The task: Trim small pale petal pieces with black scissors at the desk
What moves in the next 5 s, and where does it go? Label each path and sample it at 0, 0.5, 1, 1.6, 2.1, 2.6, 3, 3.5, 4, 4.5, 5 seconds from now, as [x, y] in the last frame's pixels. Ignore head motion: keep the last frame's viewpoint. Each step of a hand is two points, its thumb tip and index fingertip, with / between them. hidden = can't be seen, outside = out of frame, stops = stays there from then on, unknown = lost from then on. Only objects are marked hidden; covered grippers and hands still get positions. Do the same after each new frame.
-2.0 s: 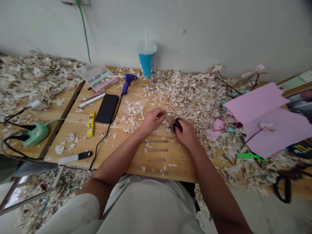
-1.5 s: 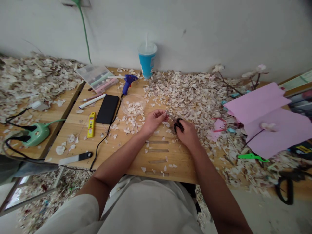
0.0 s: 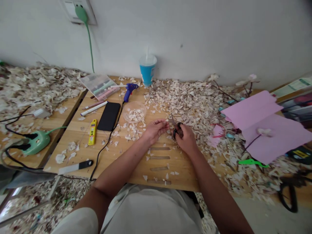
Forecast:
small black-handled scissors: [175, 127] [193, 124] [216, 123] [218, 119] [212, 118] [212, 117] [210, 117] [207, 116] [208, 117] [208, 117] [205, 116]
left hand: [168, 122]/[166, 121] [164, 117]/[164, 118] [174, 134]/[179, 131] [181, 147]/[189, 136] [188, 107]/[189, 98] [181, 66]/[176, 59] [186, 80]/[175, 76] unknown
right hand: [176, 132]/[176, 128] [189, 125]/[189, 122] [209, 122]/[207, 120] [211, 118]/[208, 118] [206, 119]/[206, 116] [207, 117]/[205, 115] [205, 117]/[203, 115] [203, 115]/[200, 114] [204, 116]/[200, 116] [204, 116]/[200, 116] [201, 116]/[198, 114]

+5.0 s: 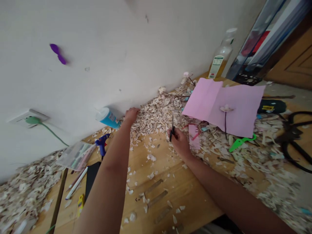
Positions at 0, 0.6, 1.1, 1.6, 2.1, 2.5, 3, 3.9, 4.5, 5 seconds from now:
small black-handled scissors: [173, 130] [173, 132] [165, 141] [164, 147] stops
long pale petal piece: hidden [129, 107] [144, 144] [141, 146] [140, 147] [142, 147] [147, 146] [147, 147] [152, 147] [152, 147]
left hand: [137, 113]/[140, 111] [131, 108]/[130, 107] [142, 142]/[144, 140] [137, 145]/[141, 146] [136, 145]/[140, 147] [144, 145]/[145, 148] [153, 144]/[154, 149] [149, 146]/[152, 147] [156, 147]/[158, 149] [158, 149]/[158, 153]
right hand: [169, 133]/[167, 131] [169, 133]/[168, 133] [167, 145]/[167, 138] [165, 150]/[165, 143] [166, 149]/[166, 143] stops

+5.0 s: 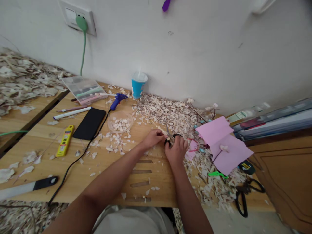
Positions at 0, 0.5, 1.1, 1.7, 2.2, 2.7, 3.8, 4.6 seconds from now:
small black-handled scissors: [171, 138] [185, 140] [175, 138] [176, 138] [172, 138] [175, 139] [177, 137] [180, 137]
long pale petal piece: [163, 133] [161, 129] [160, 127] [155, 124] [163, 128] [154, 122] [167, 133] [168, 135]
left hand: [169, 136]/[163, 139] [166, 132]/[160, 132] [160, 126]/[159, 127] [155, 123]/[153, 124] [166, 130]/[162, 131] [156, 122]/[154, 124] [170, 136]/[166, 135] [169, 135]/[163, 135]
right hand: [169, 142]/[174, 137] [180, 140]/[187, 138] [175, 141]/[180, 137] [175, 141]/[179, 138] [170, 142]/[175, 138] [173, 142]/[177, 139] [169, 139]/[171, 135] [172, 139]/[174, 135]

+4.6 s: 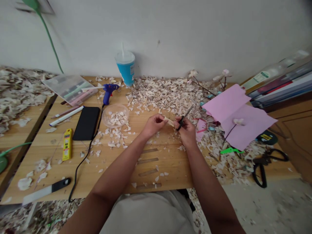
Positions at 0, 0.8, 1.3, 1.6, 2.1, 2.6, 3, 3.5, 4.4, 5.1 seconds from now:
small black-handled scissors: [182, 120] [180, 121] [178, 122] [181, 121] [169, 125] [170, 125] [176, 121] [178, 121] [184, 121] [180, 123]
long pale petal piece: [169, 121] [169, 123] [169, 122] [169, 119] [160, 114] [159, 115] [159, 113] [165, 118] [167, 120] [169, 121]
left hand: [170, 120]/[164, 121] [171, 123]/[166, 121] [172, 123]/[170, 123] [166, 118]/[165, 120] [160, 114]/[157, 114] [162, 115]/[160, 115] [159, 113]/[158, 113] [167, 119]/[165, 116] stops
right hand: [174, 123]/[176, 118] [172, 124]/[174, 119] [171, 125]/[172, 120] [174, 123]/[177, 119] [168, 130]/[170, 127] [170, 128]/[170, 129] [172, 125]/[175, 123] [173, 124]/[174, 120] [178, 121]/[178, 120] [176, 123]/[177, 120]

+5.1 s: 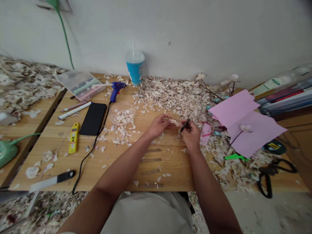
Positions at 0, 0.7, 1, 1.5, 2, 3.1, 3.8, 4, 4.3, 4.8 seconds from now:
small black-handled scissors: [186, 124] [183, 125] [181, 126] [182, 129] [184, 128] [175, 126] stops
long pale petal piece: [174, 122] [175, 121] [175, 123] [174, 124] [175, 124] [165, 115] stops
left hand: [173, 120]/[171, 118] [176, 123]/[174, 118] [174, 119]/[171, 117] [176, 125]/[177, 123] [175, 126]/[176, 119] [169, 117]/[166, 117] [168, 114]/[166, 116] stops
right hand: [181, 124]/[182, 121] [178, 127]/[179, 122] [180, 130]/[176, 123] [179, 131]/[174, 127] [179, 130]/[177, 126] [174, 130]/[176, 126] stops

